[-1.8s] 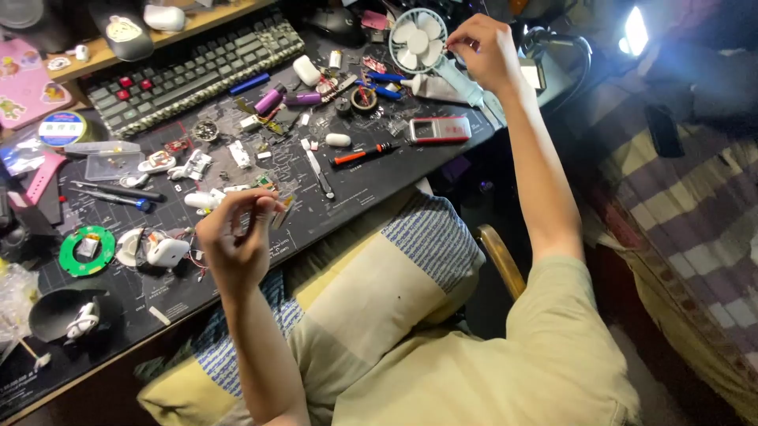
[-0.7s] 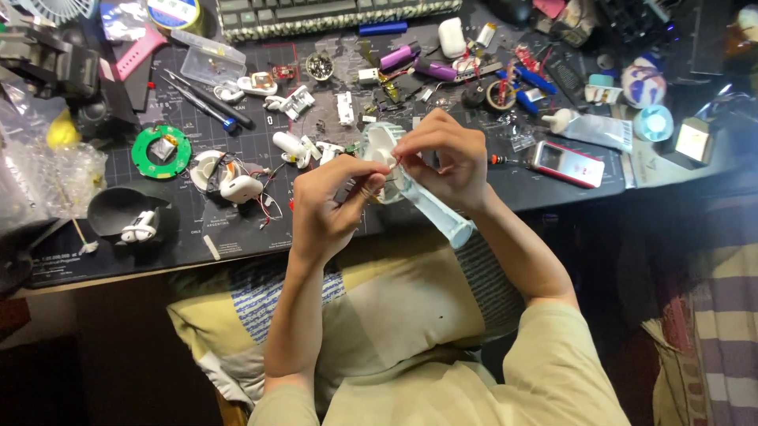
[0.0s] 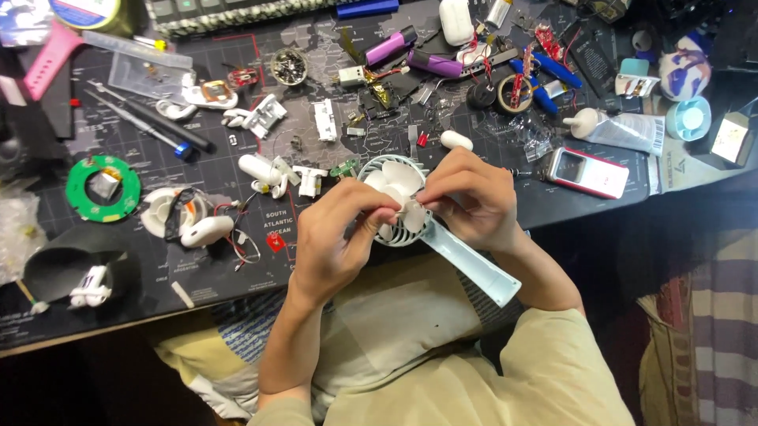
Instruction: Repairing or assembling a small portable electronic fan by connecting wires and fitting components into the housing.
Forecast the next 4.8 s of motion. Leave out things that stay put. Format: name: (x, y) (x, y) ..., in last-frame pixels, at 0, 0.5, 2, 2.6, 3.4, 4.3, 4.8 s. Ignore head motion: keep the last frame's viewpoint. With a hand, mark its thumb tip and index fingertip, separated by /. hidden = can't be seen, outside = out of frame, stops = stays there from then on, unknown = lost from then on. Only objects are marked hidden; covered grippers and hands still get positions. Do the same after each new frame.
small battery with thin wires: (394, 218) (401, 204) (403, 203) (408, 206) hidden hidden hidden

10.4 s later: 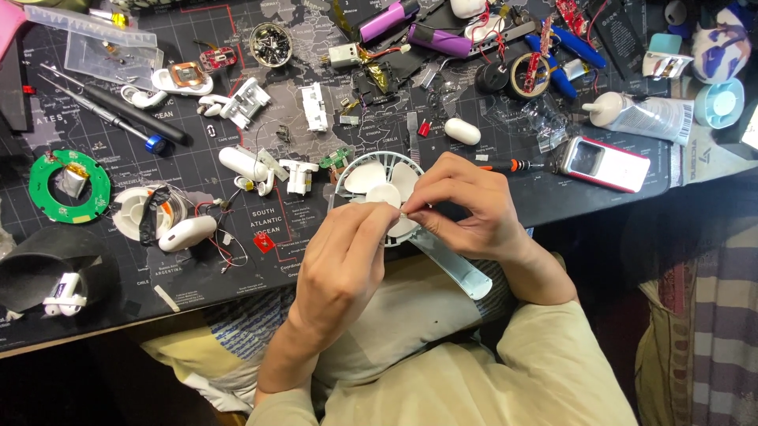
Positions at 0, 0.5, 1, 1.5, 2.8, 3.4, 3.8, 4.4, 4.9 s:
left hand: (388, 207)/(397, 210) (385, 207)/(400, 209) (377, 208)/(403, 210) (372, 208)/(403, 209) (382, 208)/(399, 212) (402, 221)/(411, 221) (402, 225)/(413, 226) (404, 226)/(415, 232) (413, 228)/(420, 232)
right hand: (406, 206)/(405, 212) (407, 206)/(403, 211) (406, 207)/(403, 210) (406, 207)/(403, 210) (404, 204)/(404, 210) (415, 216)/(413, 220) (417, 216)/(414, 221) (423, 223)/(417, 225) (419, 231)/(422, 228)

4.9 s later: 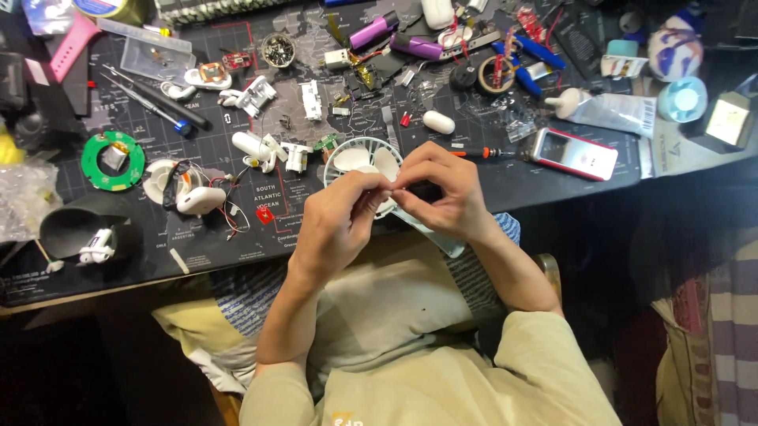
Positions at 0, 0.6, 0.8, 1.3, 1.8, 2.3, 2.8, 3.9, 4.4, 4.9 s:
light blue handheld fan with white blades: (379, 185) (384, 203) (388, 207) (386, 196) (384, 196) (379, 186) (377, 174) stops
small battery with thin wires: (374, 191) (365, 188) (362, 193) (362, 197) (354, 220) (375, 209) hidden hidden hidden hidden
left hand: (385, 187)/(390, 190) (371, 185)/(370, 181) (369, 183)/(371, 184) (380, 185)/(349, 213) (374, 196)/(352, 235) (378, 199)/(379, 207) (377, 190)/(382, 196) (376, 187)/(383, 193) (371, 192)/(384, 186) (370, 188)/(379, 182)

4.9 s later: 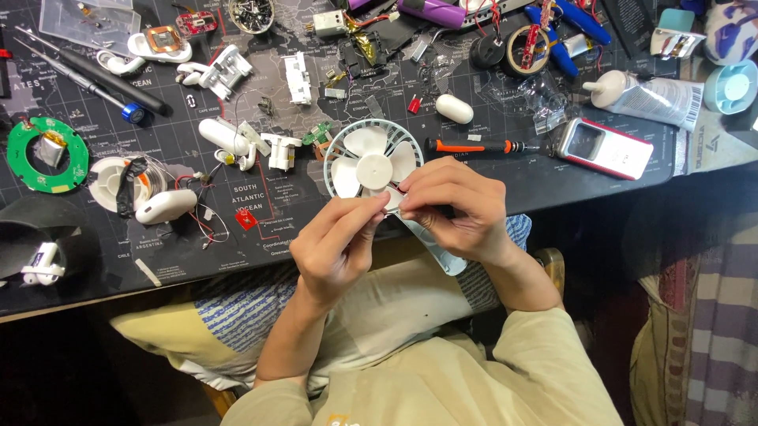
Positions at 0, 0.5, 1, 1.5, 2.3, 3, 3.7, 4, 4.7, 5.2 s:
left hand: (377, 209)/(388, 201) (380, 207)/(390, 201) (385, 210)/(384, 215) (390, 208)/(397, 214) (387, 203)/(397, 207) (388, 203)/(392, 208) (385, 205)/(392, 212) (383, 207)/(392, 214) (383, 209)/(393, 217) (384, 211)/(389, 220)

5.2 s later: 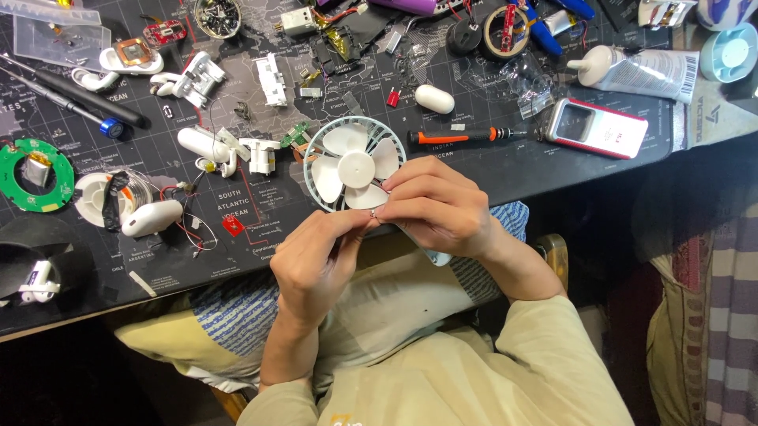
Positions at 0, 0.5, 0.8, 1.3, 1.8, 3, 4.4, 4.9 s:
light blue handheld fan with white blades: (370, 183) (370, 184) (370, 185) (369, 185) (365, 187) (366, 191) (370, 222) (370, 223)
small battery with thin wires: hidden hidden hidden hidden hidden hidden (278, 200) (270, 187)
left hand: (365, 210)/(370, 220) (363, 209)/(372, 220) (364, 210)/(372, 220) (369, 214)/(377, 223) (376, 223)/(375, 222) (371, 222)/(373, 226) (284, 197)/(276, 189) (286, 182)/(272, 181)
right hand: (377, 208)/(380, 216) (378, 208)/(381, 215) (376, 207)/(380, 218) (377, 212)/(382, 219) (378, 218)/(386, 222) (377, 220)/(388, 224) (408, 216)/(403, 218) (390, 258)/(405, 230)

